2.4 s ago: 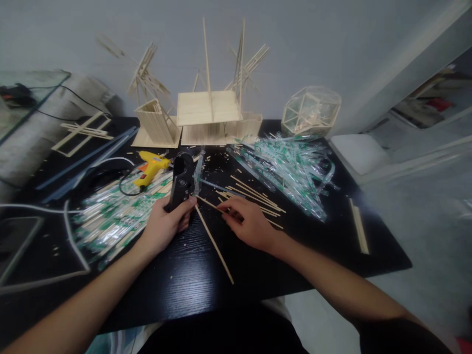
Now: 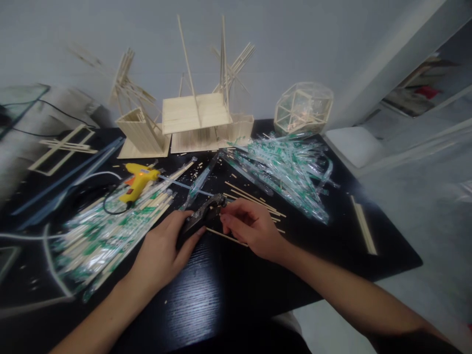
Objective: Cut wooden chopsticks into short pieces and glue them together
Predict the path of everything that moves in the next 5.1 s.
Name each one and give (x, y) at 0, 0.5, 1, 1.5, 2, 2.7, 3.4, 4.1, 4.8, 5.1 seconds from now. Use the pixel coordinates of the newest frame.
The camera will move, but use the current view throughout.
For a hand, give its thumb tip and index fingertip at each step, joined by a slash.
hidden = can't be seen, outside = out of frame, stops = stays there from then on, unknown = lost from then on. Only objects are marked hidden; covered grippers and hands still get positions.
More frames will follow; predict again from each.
black cutting pliers: (200, 217) (200, 218) (198, 217) (197, 215) (195, 216) (196, 217) (195, 215) (188, 209) (195, 211) (194, 211)
left hand: (201, 229)/(196, 218) (200, 228)/(195, 225) (190, 229)/(191, 230) (192, 227)/(190, 227) (190, 226)/(190, 221) (189, 228)/(188, 229) (194, 225)/(188, 230) (190, 220)/(182, 216) (189, 224)/(181, 216) (186, 225)/(178, 223)
right hand: (220, 219)/(220, 218) (220, 219)/(219, 218) (220, 217)/(218, 217) (217, 222)/(218, 218) (220, 221)/(220, 223) (221, 218)/(217, 224) (218, 217)/(219, 222) (222, 210)/(215, 219) (221, 215)/(207, 205) (220, 217)/(206, 209)

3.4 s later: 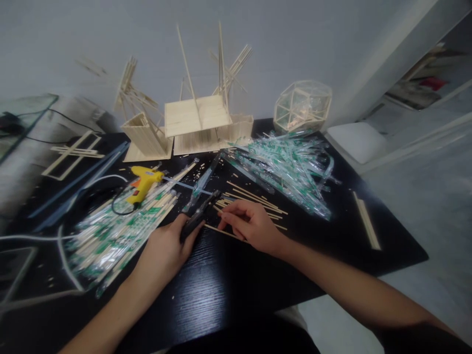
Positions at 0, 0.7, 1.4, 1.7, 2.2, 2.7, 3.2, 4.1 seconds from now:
black cutting pliers: (198, 214) (192, 209) (198, 211) (198, 211) (198, 211) (187, 201) (191, 211) (189, 215)
wooden chopstick: (246, 230) (248, 229) (247, 231) (246, 233) (246, 231) (244, 229) (247, 237) (263, 216)
wooden chopstick: (225, 233) (225, 233) (225, 233) (225, 233) (225, 233) (225, 233) (225, 233) (210, 221)
left hand: (198, 224)/(192, 229) (194, 219)/(186, 216) (193, 223)/(185, 216) (190, 224)/(183, 222) (192, 223)/(186, 215) (198, 214)/(196, 232) (196, 222)/(194, 218) (194, 227)/(191, 232)
right hand: (221, 215)/(222, 220) (225, 208)/(217, 217) (224, 213)/(210, 204) (223, 215)/(209, 208) (223, 215)/(210, 207) (225, 213)/(211, 200) (227, 207)/(226, 203) (252, 181)/(250, 178)

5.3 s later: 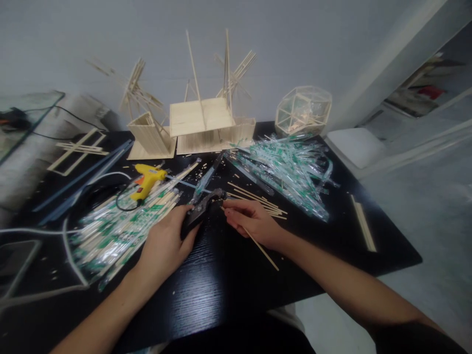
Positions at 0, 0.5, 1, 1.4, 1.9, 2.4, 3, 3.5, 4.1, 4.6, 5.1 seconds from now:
wooden chopstick: (251, 237) (251, 236) (253, 235) (253, 237) (252, 237) (251, 237) (253, 243) (259, 242) (260, 242) (259, 241) (257, 240)
left hand: (197, 221)/(194, 209) (199, 221)/(198, 213) (201, 224)/(201, 221) (194, 227)/(195, 227) (191, 228)/(193, 227) (190, 227)/(193, 227) (194, 224)/(194, 226) (194, 226)/(198, 222) (196, 227)/(201, 221) (192, 230)/(194, 230) (193, 228)/(192, 231)
right hand: (224, 212)/(212, 204) (224, 212)/(212, 207) (225, 213)/(212, 209) (225, 213)/(212, 210) (224, 213)/(211, 209) (224, 213)/(212, 211) (224, 216)/(222, 219) (226, 217)/(221, 225) (226, 216)/(221, 229) (226, 214)/(221, 227) (225, 212)/(221, 224)

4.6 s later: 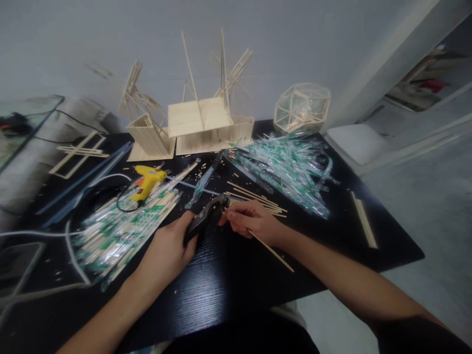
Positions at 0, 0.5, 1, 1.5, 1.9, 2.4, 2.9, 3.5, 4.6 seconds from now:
black cutting pliers: (204, 215) (204, 215) (203, 213) (202, 212) (200, 213) (200, 212) (194, 209) (202, 209) (202, 211)
left hand: (193, 230)/(195, 230) (194, 228)/(193, 231) (193, 227)/(192, 230) (196, 226)/(194, 230) (200, 225)/(197, 234) (200, 222)/(198, 232) (192, 220)/(190, 224) (188, 223)/(189, 210) (188, 224)/(189, 212)
right hand: (226, 214)/(221, 226) (225, 212)/(221, 224) (223, 211)/(219, 222) (224, 209)/(220, 220) (224, 209)/(220, 219) (225, 208)/(221, 218) (227, 204)/(223, 216) (224, 208)/(221, 221) (222, 210)/(221, 224)

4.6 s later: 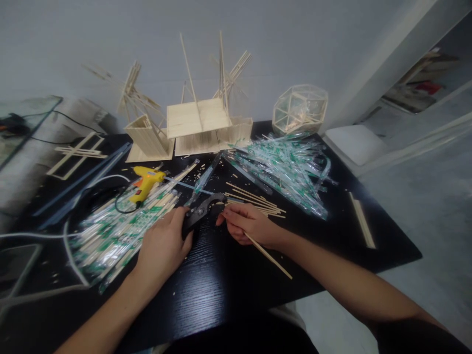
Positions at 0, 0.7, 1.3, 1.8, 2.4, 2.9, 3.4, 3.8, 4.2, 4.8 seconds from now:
black cutting pliers: (201, 211) (201, 212) (201, 212) (201, 212) (196, 209) (203, 213) (203, 213) (203, 213) (185, 203) (188, 210)
wooden chopstick: (257, 245) (262, 243) (260, 243) (259, 244) (256, 238) (249, 242) (243, 240) (246, 239) (244, 240) (244, 262)
wooden chopstick: hidden (253, 245) (251, 240) hidden hidden hidden (238, 225) (238, 225) (237, 224) (230, 236)
left hand: (186, 225)/(188, 213) (185, 227)/(186, 221) (187, 224)/(187, 217) (188, 224)/(187, 216) (186, 223)/(184, 216) (190, 225)/(190, 207) (186, 227)/(190, 206) (186, 226)/(190, 206) (184, 216)/(182, 212) (205, 225)/(203, 230)
right hand: (221, 211)/(220, 225) (222, 213)/(224, 226) (221, 212)/(223, 226) (220, 212)/(223, 225) (223, 207)/(225, 219) (225, 217)/(216, 213) (226, 222)/(213, 213) (224, 224)/(213, 217) (219, 226)/(217, 223) (212, 236)/(212, 245)

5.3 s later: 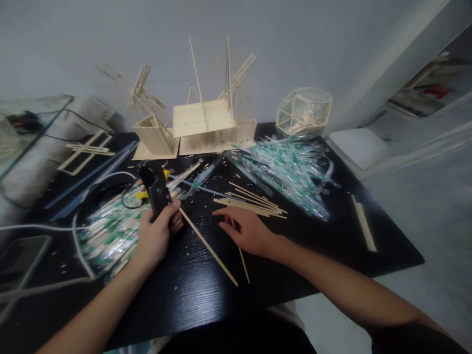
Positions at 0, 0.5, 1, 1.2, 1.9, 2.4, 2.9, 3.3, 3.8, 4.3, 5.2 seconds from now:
black cutting pliers: (156, 190) (170, 193) (176, 205) (183, 201) (198, 210) (204, 216) (205, 225) stops
wooden chopstick: (208, 247) (216, 222) (230, 212) (235, 212) (230, 211) (232, 225) (236, 239) stops
left hand: (181, 201)/(176, 212) (193, 205)/(189, 212) (181, 209)/(175, 198) (183, 209)/(178, 196) (193, 219)/(192, 213) (206, 223)/(197, 222) (210, 230)/(197, 232) (209, 230)/(197, 230) (206, 226)/(196, 233) (205, 225)/(196, 229) (205, 225)/(195, 233)
right hand: (222, 224)/(213, 216) (217, 221)/(218, 228) (225, 212)/(223, 213) (229, 208)/(227, 208) (223, 214)/(224, 213) (225, 220)/(227, 197) (224, 234)/(215, 215) (224, 235)/(215, 211) (224, 235)/(216, 205) stops

